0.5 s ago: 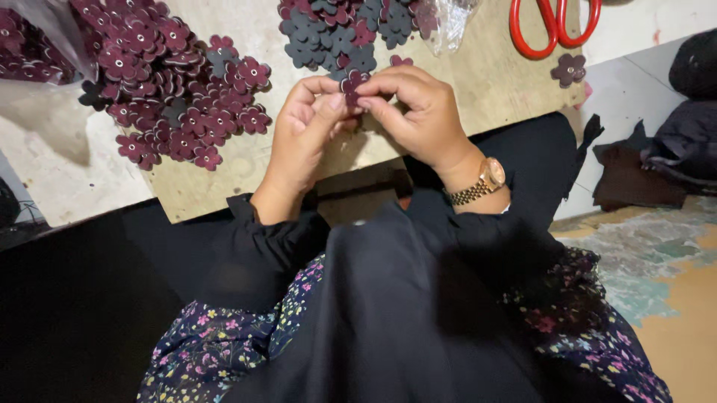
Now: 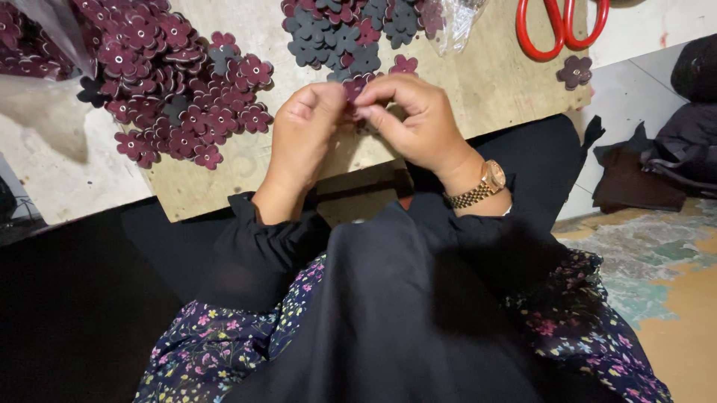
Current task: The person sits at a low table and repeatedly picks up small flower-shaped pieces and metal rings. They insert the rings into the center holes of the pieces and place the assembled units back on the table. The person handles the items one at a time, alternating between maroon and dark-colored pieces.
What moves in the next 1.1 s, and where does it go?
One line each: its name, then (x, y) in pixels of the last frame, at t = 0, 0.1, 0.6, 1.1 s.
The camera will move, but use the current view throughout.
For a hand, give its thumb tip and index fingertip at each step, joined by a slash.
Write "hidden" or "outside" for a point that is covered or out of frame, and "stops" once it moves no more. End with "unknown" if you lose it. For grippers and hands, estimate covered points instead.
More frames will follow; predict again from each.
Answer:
left hand: (333, 91)/(348, 94) (338, 90)/(351, 93) (349, 101)/(356, 98) (346, 102)/(360, 98)

